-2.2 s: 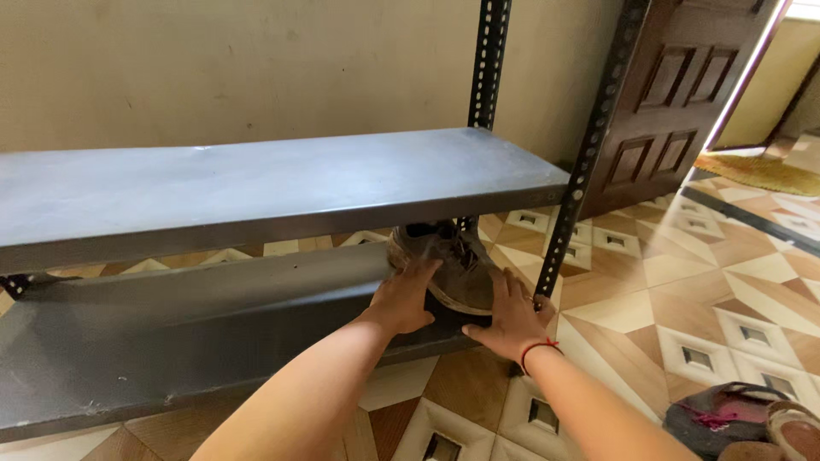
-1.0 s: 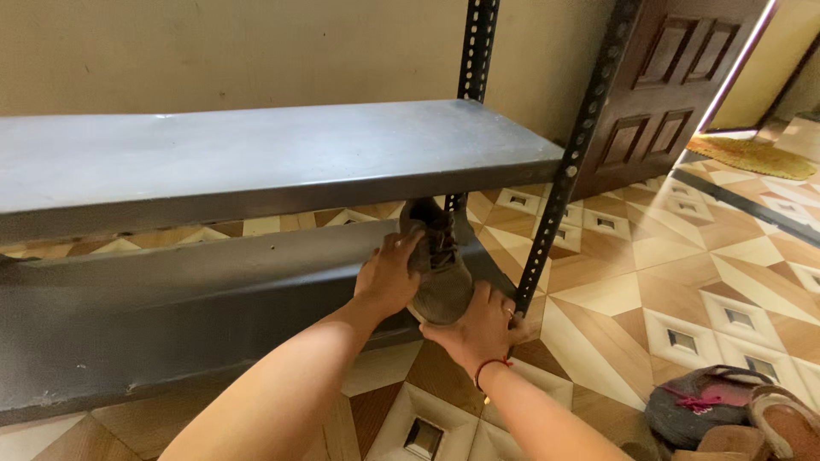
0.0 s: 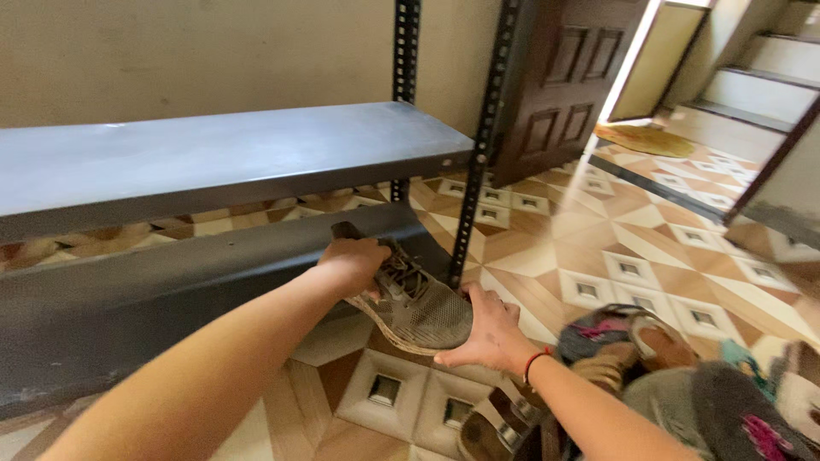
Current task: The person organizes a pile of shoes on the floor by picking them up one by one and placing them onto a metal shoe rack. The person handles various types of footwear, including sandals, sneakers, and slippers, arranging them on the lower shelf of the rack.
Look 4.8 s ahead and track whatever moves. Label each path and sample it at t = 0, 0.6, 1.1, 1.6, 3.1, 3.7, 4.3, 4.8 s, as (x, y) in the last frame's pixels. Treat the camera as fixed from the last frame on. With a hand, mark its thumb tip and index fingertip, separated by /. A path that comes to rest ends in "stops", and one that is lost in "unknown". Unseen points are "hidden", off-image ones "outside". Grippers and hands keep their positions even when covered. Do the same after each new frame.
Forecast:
grey-brown lace-up sneaker: (407, 297) (527, 344) (816, 420) outside (805, 453) stops
left hand: (374, 300)/(382, 260) (545, 360)/(526, 328) outside outside (637, 374)/(659, 348) outside outside outside
right hand: (442, 361)/(465, 291) (640, 397)/(622, 321) outside outside (756, 376)/(767, 371) outside outside outside

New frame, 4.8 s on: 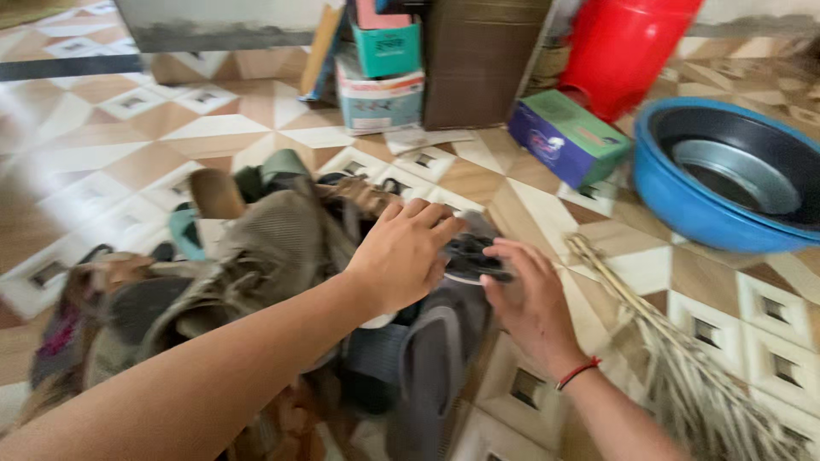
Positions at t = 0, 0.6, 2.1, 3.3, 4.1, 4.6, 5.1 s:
woven palm-leaf broom: (685, 369) (685, 369) (668, 397) outside hidden hidden hidden
left hand: (440, 265)/(461, 228) (530, 311)/(560, 296) (525, 352)/(558, 333) (482, 295)/(479, 208) unknown
right hand: (484, 278)/(490, 252) (594, 354)/(605, 327) (657, 424)/(697, 417) (684, 325)/(669, 268) unknown

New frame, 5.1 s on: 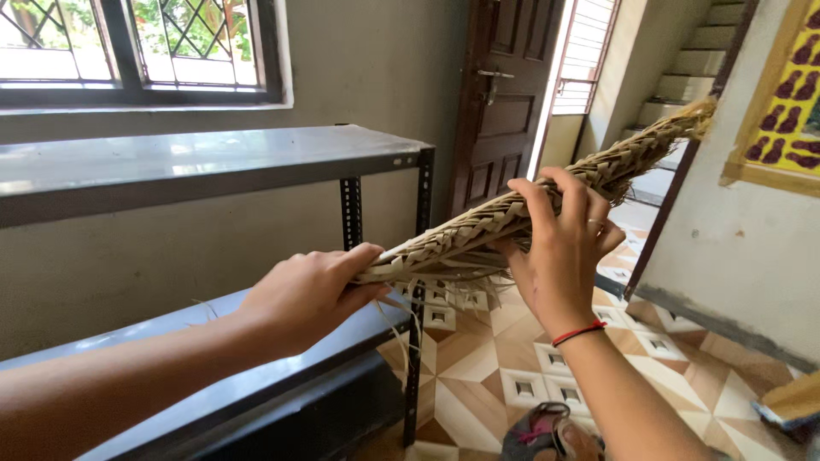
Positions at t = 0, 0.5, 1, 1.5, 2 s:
woven palm-leaf broom: (493, 228) outside outside hidden hidden
left hand: (383, 292)/(369, 271) (301, 81)/(298, 75) unknown
right hand: (507, 247)/(513, 188) (482, 9)/outside outside unknown

